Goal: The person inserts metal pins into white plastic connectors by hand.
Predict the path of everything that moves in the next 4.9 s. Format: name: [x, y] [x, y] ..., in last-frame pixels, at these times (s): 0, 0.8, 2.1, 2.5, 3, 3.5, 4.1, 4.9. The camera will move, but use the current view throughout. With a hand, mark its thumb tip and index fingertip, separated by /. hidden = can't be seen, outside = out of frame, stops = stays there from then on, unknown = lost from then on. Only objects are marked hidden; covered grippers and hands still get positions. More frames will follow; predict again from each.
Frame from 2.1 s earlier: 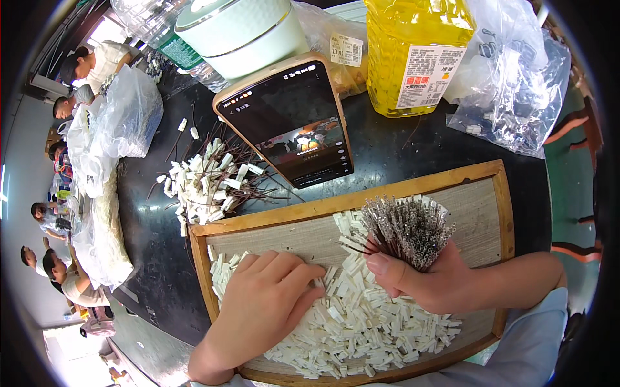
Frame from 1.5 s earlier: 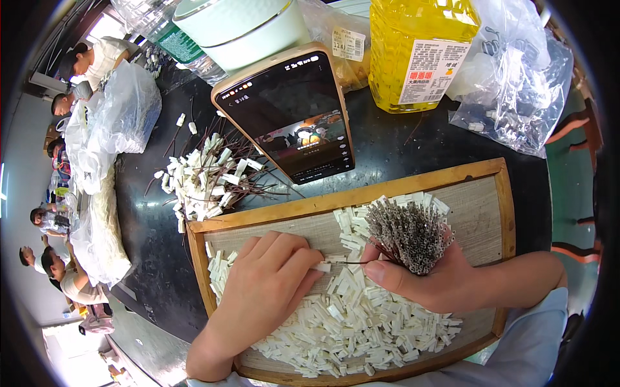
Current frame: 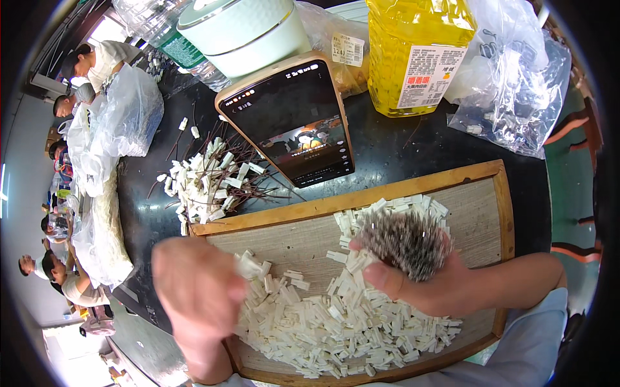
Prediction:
bundle of brown wires with metal pins: [405, 245] [399, 247] [403, 238] [397, 244] [394, 245] [394, 255] [397, 257] [389, 268]
white plastic connector: hidden hidden hidden [306, 263] [315, 262] [305, 281] [315, 287] [337, 296]
left hand: [251, 265]/[231, 255] [316, 267]/[322, 250] [289, 284]/[298, 265] [300, 271]/[299, 250] [315, 273]/[312, 257] [314, 285]/[311, 265] [316, 291]/[317, 274] [333, 302]/[337, 279]
right hand: [365, 280]/[358, 268] [369, 283]/[361, 263] [369, 274]/[360, 256] [366, 283]/[361, 267] [364, 280]/[364, 273] [363, 285]/[362, 273] [365, 284]/[365, 274] [360, 296]/[360, 283]

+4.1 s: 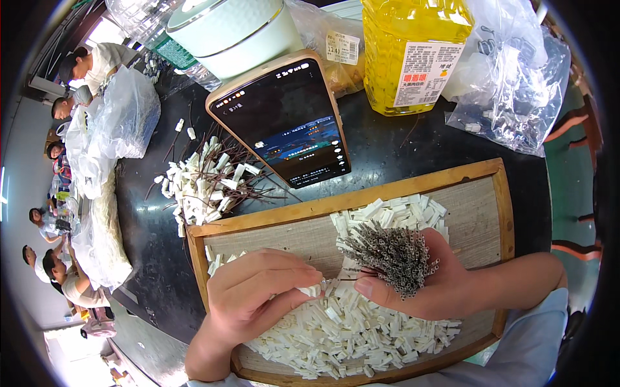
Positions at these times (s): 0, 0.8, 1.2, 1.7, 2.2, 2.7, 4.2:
bundle of brown wires with metal pins: [392, 258] [384, 270] [405, 243] [417, 243] [408, 259] [402, 269] [403, 234]
white plastic connector: [310, 289] [333, 298] [288, 278] [281, 241] [311, 281] [330, 290] hidden
left hand: [312, 293]/[312, 276] [328, 304]/[332, 281] [292, 284]/[288, 254] [277, 253]/[271, 224] [308, 287]/[305, 264] [322, 295]/[326, 277] [306, 258]/[304, 235]
right hand: [360, 286]/[360, 276] [356, 298]/[355, 285] [362, 276]/[361, 260] [369, 273]/[368, 242] [366, 291]/[359, 268] [369, 298]/[365, 280] [368, 268]/[361, 258]

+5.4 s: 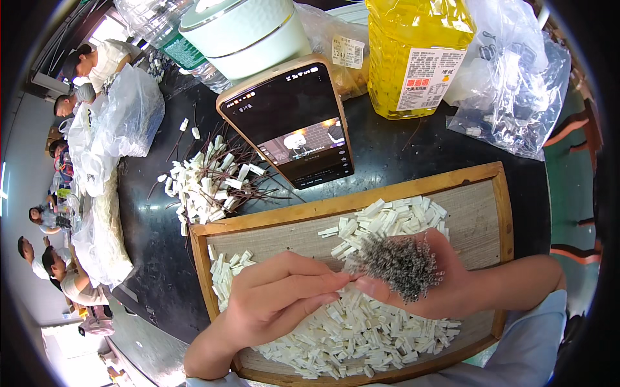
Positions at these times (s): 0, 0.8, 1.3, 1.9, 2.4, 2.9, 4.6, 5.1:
bundle of brown wires with metal pins: [400, 266] [396, 242] [390, 247] [404, 246] [393, 263] [399, 255] [415, 253] [405, 269]
white plastic connector: [328, 232] [328, 232] [322, 250] [312, 275] hidden hidden hidden hidden
white plastic connector: hidden hidden hidden hidden hidden hidden [315, 277] [332, 285]
left hand: [331, 297]/[337, 282] [221, 235]/[213, 210] [313, 257]/[323, 235] [313, 284]/[326, 260] [336, 298]/[347, 274] [294, 278]/[291, 261] [308, 287]/[292, 272] [328, 297]/[332, 276]
right hand: [370, 296]/[357, 272] [362, 279]/[363, 272] [361, 278]/[356, 262] [365, 284]/[358, 269] [362, 289]/[356, 279] [361, 290]/[354, 272] [365, 284]/[359, 274] [366, 299]/[353, 277]

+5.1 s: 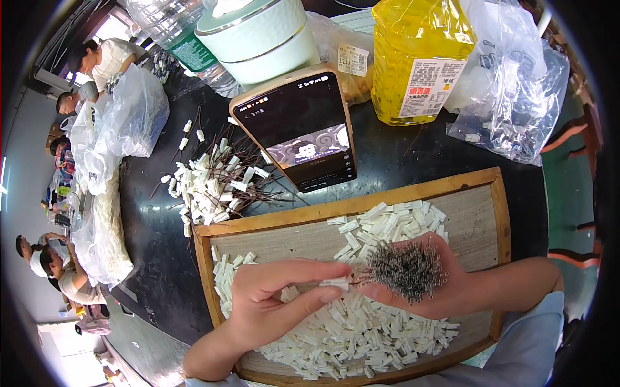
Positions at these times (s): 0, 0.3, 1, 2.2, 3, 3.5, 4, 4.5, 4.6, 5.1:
bundle of brown wires with metal pins: [405, 269] [402, 257] [412, 232] [410, 248] [400, 245] [407, 251] [397, 268] [418, 225] [416, 226] [413, 241]
white plastic connector: [334, 283] [311, 274] hidden hidden hidden hidden hidden hidden hidden hidden
white plastic connector: hidden hidden [335, 237] [335, 237] [336, 236] [321, 275] hidden hidden hidden hidden
white plastic connector: hidden hidden [346, 225] [346, 225] [346, 225] [346, 225] [346, 225] [346, 225] [341, 229] [315, 244]
left hand: [330, 295]/[335, 275] [278, 269]/[286, 260] [320, 274]/[334, 249] [316, 284]/[310, 270] [314, 265]/[325, 248] [315, 282]/[325, 260] [337, 295]/[348, 275] [303, 269]/[323, 235] [320, 266]/[340, 230] [308, 259]/[314, 242]
right hand: [367, 298]/[354, 277] [364, 294]/[350, 271] [374, 263]/[368, 257] [368, 279]/[360, 266] [366, 274]/[356, 252] [367, 283]/[363, 266] [373, 303]/[356, 274] [379, 250]/[373, 250] [380, 250]/[372, 245] [370, 269]/[370, 263]

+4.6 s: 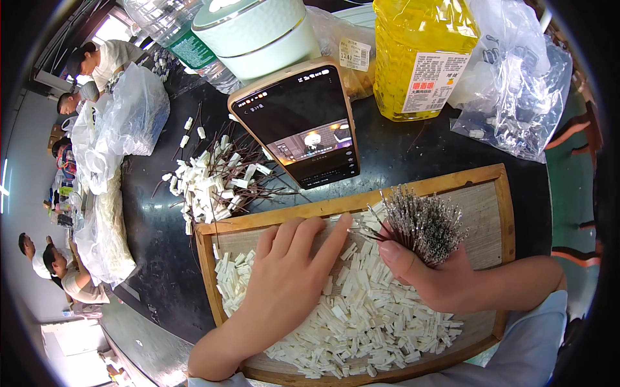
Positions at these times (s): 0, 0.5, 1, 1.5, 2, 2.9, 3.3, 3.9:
bundle of brown wires with metal pins: [421, 225] [418, 241] [417, 248] [403, 270] [418, 232] [418, 254] [408, 269] [425, 238]
white plastic connector: [344, 228] [318, 244] [340, 287] hidden hidden hidden hidden hidden
white plastic connector: hidden [351, 230] [351, 230] [351, 230] [351, 230] [342, 284] hidden hidden
left hand: [323, 266]/[343, 229] [311, 259]/[317, 241] [336, 294]/[343, 271] [338, 302]/[346, 287] [311, 266]/[331, 233] [332, 290]/[342, 271] [348, 307]/[356, 286] [258, 250]/[270, 225]
right hand: [385, 250]/[377, 245] [374, 270]/[374, 263] [372, 278]/[371, 268] [369, 298]/[360, 280] [380, 260]/[371, 256] [371, 286]/[367, 271] [373, 303]/[362, 278] [374, 266]/[373, 261]

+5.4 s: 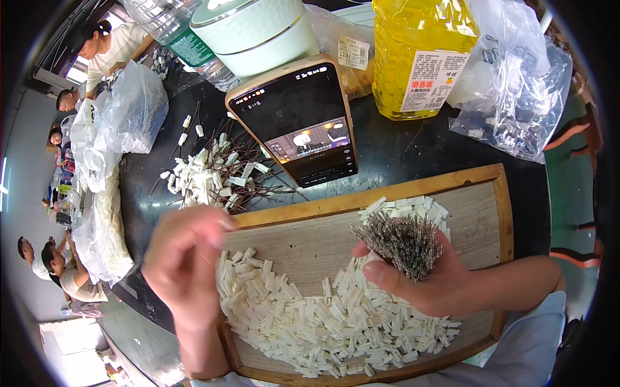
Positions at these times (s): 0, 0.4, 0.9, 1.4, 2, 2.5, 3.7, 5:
bundle of brown wires with metal pins: [403, 244] [406, 238] [408, 251] [410, 257] [408, 246] [406, 245] [404, 263] [405, 249]
white plastic connector: hidden hidden [317, 266] [328, 280] [214, 204] hidden hidden hidden
white plastic connector: hidden hidden [339, 229] [339, 229] [339, 229] hidden [346, 284] hidden
left hand: [228, 234]/[223, 217] [320, 292]/[328, 278] [308, 272]/[316, 254] [313, 283]/[325, 265] [217, 218]/[211, 201] [316, 264]/[329, 234] [332, 287]/[349, 269] [327, 288]/[332, 265]
right hand: [366, 281]/[357, 257] [371, 273]/[366, 265] [369, 277]/[368, 271] [370, 285]/[363, 272] [369, 276]/[360, 261] [370, 276]/[357, 260] [374, 292]/[363, 268] [368, 285]/[366, 270]

